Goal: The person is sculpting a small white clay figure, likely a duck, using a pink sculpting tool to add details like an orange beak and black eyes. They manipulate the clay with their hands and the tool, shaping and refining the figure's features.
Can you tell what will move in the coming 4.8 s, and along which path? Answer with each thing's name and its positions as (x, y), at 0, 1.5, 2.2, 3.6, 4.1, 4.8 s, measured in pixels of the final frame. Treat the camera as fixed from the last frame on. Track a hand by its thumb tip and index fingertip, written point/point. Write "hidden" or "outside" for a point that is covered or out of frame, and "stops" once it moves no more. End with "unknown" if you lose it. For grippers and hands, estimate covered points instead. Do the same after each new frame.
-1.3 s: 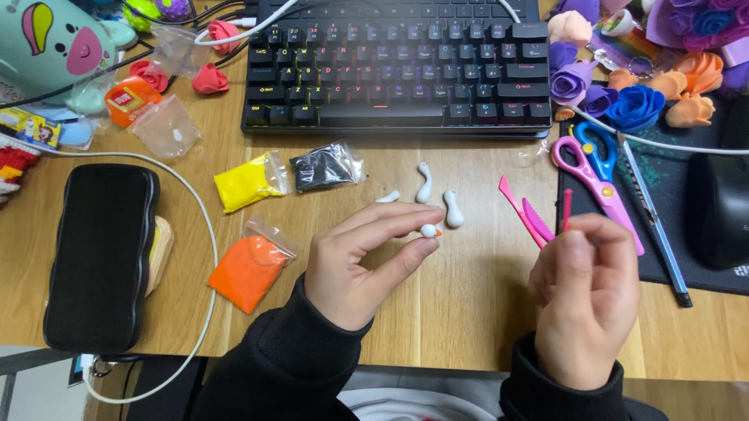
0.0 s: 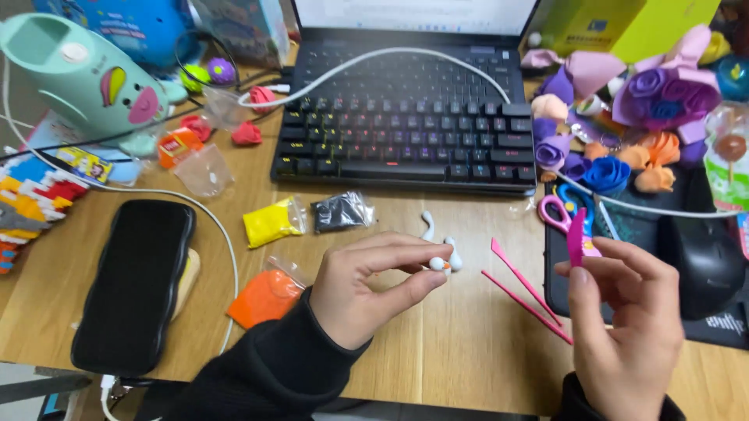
pink serrated sculpting knife: (577, 257) (526, 297) stops
left hand: (443, 280)/(447, 255) (430, 248)/(450, 249) stops
right hand: (581, 272)/(603, 247) (525, 302)/(532, 294) (520, 290)/(528, 293) (513, 288)/(523, 288) stops

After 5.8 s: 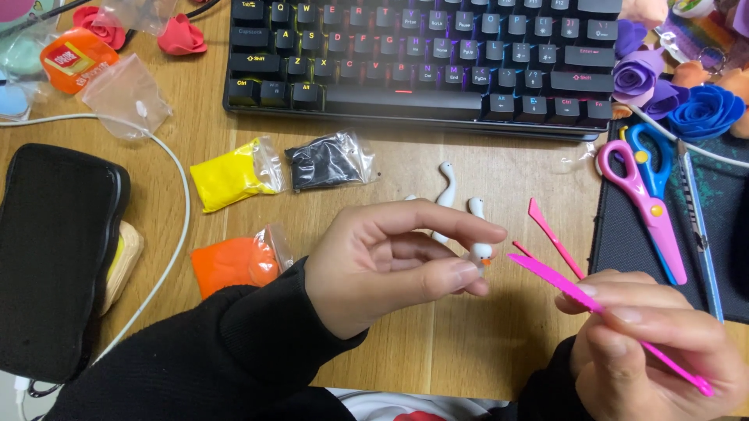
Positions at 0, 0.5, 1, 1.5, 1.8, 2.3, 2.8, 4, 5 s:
pink serrated sculpting knife: (609, 318) (619, 328) (602, 327) (601, 327) (602, 326) (599, 326) (609, 323) (592, 316) (592, 316)
left hand: (473, 275)/(494, 243) (479, 275)/(490, 253) (479, 272)/(489, 251) (477, 270)/(487, 253) (477, 272)/(487, 251) (475, 272)/(485, 250) (472, 271)/(458, 230) (469, 259)/(495, 233) (468, 257)/(495, 231)
right hand: (611, 328)/(619, 318) (626, 331)/(630, 323) (603, 330)/(611, 326) (601, 330)/(608, 324) (602, 326)/(606, 319) (598, 328)/(605, 322) (613, 324)/(617, 317) (588, 312)/(598, 309) (585, 312)/(601, 313)

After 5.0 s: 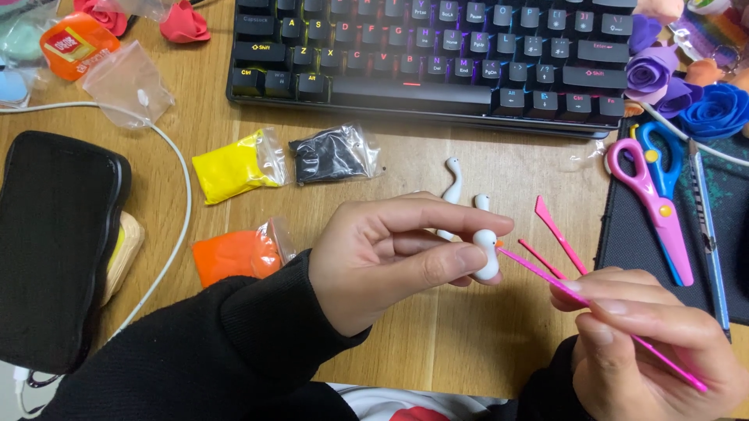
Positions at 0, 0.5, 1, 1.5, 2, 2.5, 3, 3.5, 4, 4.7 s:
white clay duck with orange beak: (486, 255) (485, 255) (486, 249) (487, 259) (486, 259) (485, 254) (478, 239) (482, 249) (470, 229) (497, 263)
pink serrated sculpting knife: (602, 317) (601, 317) (613, 324) (616, 332) (607, 327) (613, 326) (612, 324) (612, 321) (670, 298) (680, 333)
left hand: (479, 255)/(507, 229) (479, 257)/(506, 231) (483, 262)/(503, 229) (484, 272)/(498, 236) (484, 273)/(498, 236) (484, 267)/(500, 238) (466, 239)/(506, 214) (470, 242)/(512, 221) (462, 226)/(492, 192) (499, 308)/(512, 231)
right hand: (595, 313)/(611, 314) (597, 313)/(609, 311) (616, 324)/(623, 317) (619, 337)/(629, 326) (604, 327)/(616, 323) (615, 330)/(627, 323) (609, 326)/(619, 320) (601, 318)/(612, 312) (645, 297)/(615, 251) (575, 302)/(592, 299)

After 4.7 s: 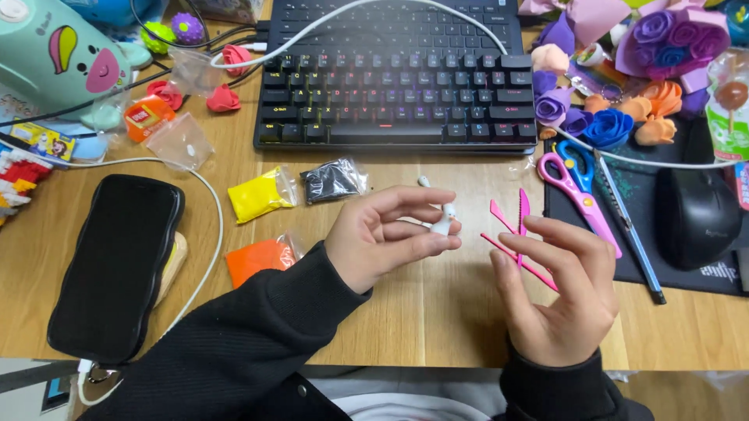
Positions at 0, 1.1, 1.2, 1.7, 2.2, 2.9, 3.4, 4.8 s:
white clay duck with orange beak: (444, 221) (458, 248) (459, 250) (458, 252) (459, 258) stops
left hand: (447, 248)/(452, 201) (449, 260)/(456, 231) (452, 274)/(459, 237) (451, 270)/(457, 245) (452, 273)/(454, 242) (455, 280)/(453, 248) (457, 279)/(458, 251) (462, 287)/(449, 238)
right hand: (500, 245)/(507, 238) (469, 252)/(475, 238) (471, 253)/(479, 239) (465, 260)/(481, 238) (467, 268)/(475, 252) (472, 266)/(484, 252) (488, 262)/(481, 242) (478, 258)/(473, 245)

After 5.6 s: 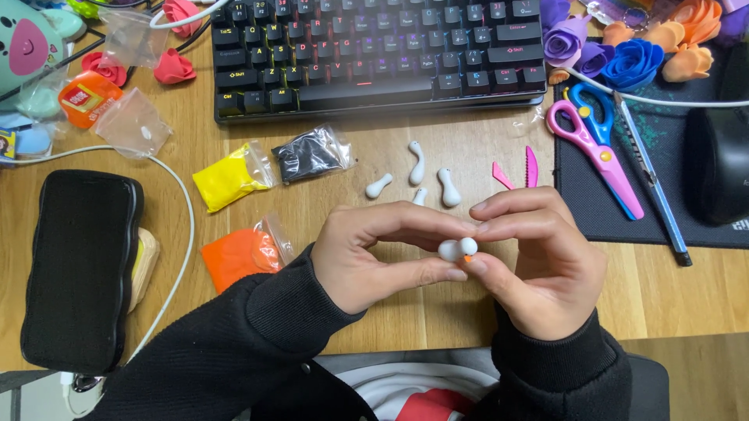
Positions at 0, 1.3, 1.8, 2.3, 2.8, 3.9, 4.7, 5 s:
white clay duck with orange beak: (458, 249) (466, 247) (462, 261) (459, 256) (458, 253) (453, 224) (453, 228) (447, 227)
left hand: (464, 280)/(471, 232) (453, 258)/(471, 231) (448, 260)/(463, 258) (449, 277)/(466, 248) (447, 267)/(456, 244) (446, 248)/(444, 226) (445, 241)/(456, 223) (442, 242)/(446, 226)
right hand: (471, 252)/(482, 234) (448, 262)/(472, 220) (467, 267)/(478, 244) (472, 264)/(481, 241) (473, 261)/(478, 244) (482, 241)/(478, 202) (457, 247)/(467, 211) (486, 235)/(490, 203)

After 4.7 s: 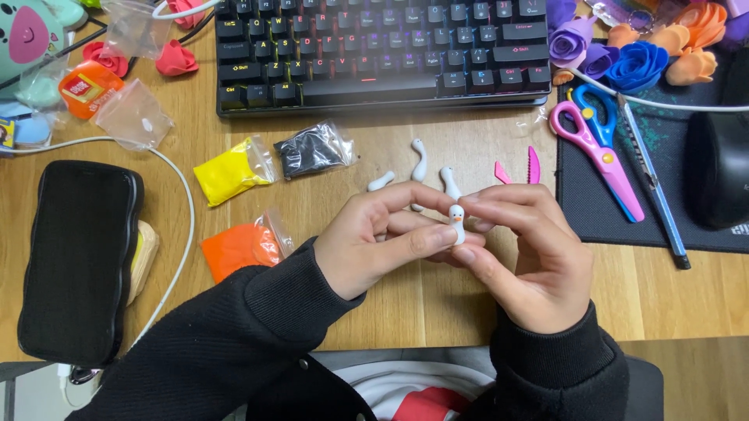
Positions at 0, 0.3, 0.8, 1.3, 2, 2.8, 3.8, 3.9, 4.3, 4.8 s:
white clay duck with orange beak: (456, 225) (451, 223) (448, 220) (448, 227) (446, 220) (448, 227) (448, 225) (449, 227) (457, 242) (458, 249)
pink serrated sculpting knife: (534, 175) (534, 175) (545, 194) (562, 177) (586, 172) (657, 202) (593, 235) (593, 241) (572, 255) (569, 252)
thin pink ball-tipped sculpting stick: hidden (517, 224) (527, 232) (546, 222) (551, 230) (518, 201) stops
pink angled-blade sculpting tool: (503, 174) (503, 174) (523, 217) (527, 217) (511, 216) stops
left hand: (449, 237)/(459, 220) (446, 238)/(449, 222) (442, 231)/(462, 201) (449, 247)/(450, 222) (450, 244)/(453, 204) (436, 226)/(448, 205) (440, 223)/(462, 201) (443, 232)/(462, 206) (447, 243)/(465, 214) (449, 246)/(466, 230)
right hand: (460, 243)/(471, 207) (489, 232)/(494, 201) (521, 224)/(526, 217) (541, 211)/(543, 217) (569, 206)/(579, 186) (718, 252)/(715, 232) (609, 234)/(572, 215) (560, 235)/(567, 224) (525, 250)/(542, 242) (516, 248)/(533, 242)

